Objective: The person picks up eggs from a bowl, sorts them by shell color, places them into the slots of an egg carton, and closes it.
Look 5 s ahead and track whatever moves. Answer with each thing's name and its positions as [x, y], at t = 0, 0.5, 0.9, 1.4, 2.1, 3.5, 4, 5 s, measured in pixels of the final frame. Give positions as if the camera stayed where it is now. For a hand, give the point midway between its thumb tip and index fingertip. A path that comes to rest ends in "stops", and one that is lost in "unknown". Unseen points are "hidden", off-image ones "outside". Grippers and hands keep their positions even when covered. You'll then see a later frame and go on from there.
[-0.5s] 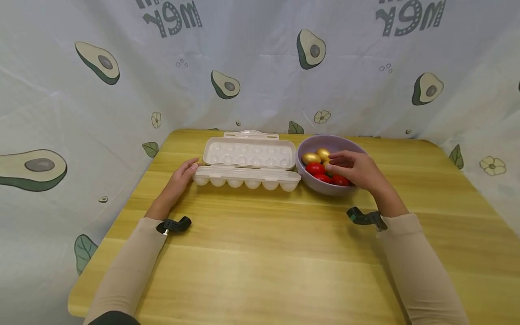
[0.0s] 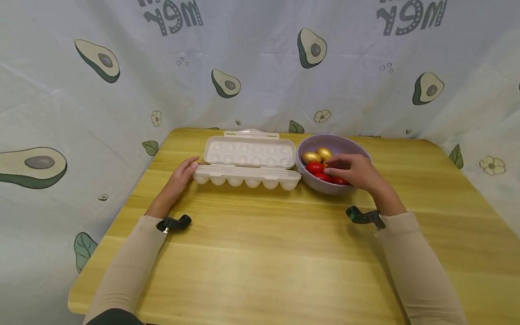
red egg: [323, 177] [323, 177] [323, 177] [323, 177] [321, 177] [322, 171] [324, 165] [298, 157]
left hand: [205, 161] [205, 161] [205, 161] [206, 162] [208, 174] [206, 173] stops
right hand: [337, 169] [336, 173] [334, 176] [334, 178] [333, 179] [331, 173] [333, 164] [308, 158]

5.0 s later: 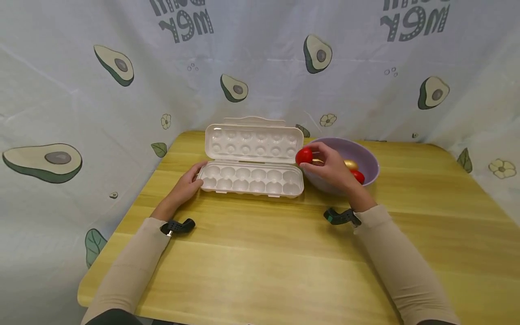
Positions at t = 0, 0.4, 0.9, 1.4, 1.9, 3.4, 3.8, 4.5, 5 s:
red egg: [305, 157] [299, 163] [296, 166] [295, 168] [295, 173] [291, 177] stops
right hand: [314, 158] [307, 164] [304, 167] [303, 169] [303, 175] [304, 177] [304, 178] [304, 176] [323, 165]

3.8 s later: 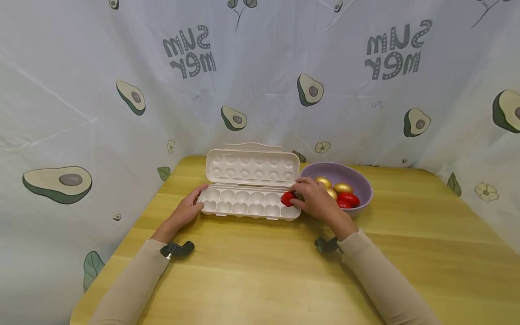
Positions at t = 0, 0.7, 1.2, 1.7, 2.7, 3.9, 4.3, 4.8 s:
right hand: [300, 198] [300, 196] [317, 186] [324, 185] [327, 190] [325, 197] stops

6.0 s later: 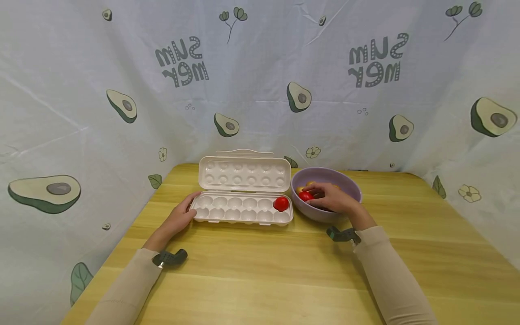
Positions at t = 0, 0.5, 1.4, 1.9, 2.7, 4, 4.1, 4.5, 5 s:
red egg: [306, 197] [308, 193] [311, 184] [303, 176] [284, 182] [269, 189] [269, 189] [269, 193] [268, 198]
right hand: [315, 198] [317, 193] [321, 184] [312, 175] [293, 181] [277, 190] [276, 191] [278, 193] [276, 199]

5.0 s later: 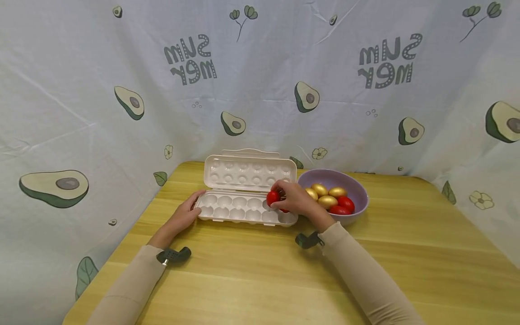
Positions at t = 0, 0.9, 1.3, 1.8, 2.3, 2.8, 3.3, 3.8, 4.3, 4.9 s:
right hand: [281, 200] [281, 201] [282, 199] [283, 195] [290, 189] [306, 183] [320, 181] [331, 184] [338, 186] [345, 195]

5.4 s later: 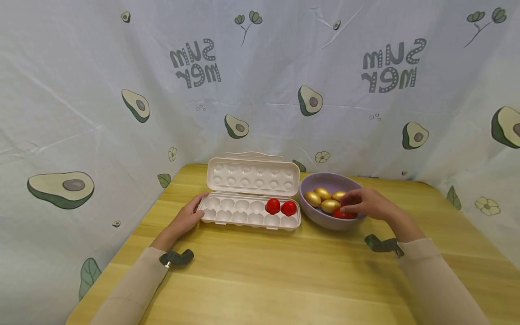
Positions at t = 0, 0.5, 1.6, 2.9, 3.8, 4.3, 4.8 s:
red egg: hidden hidden [344, 206] [332, 204] [318, 194] [309, 189] [293, 187]
right hand: [352, 209] [349, 214] [348, 215] [339, 207] [328, 196] [317, 190] [302, 188]

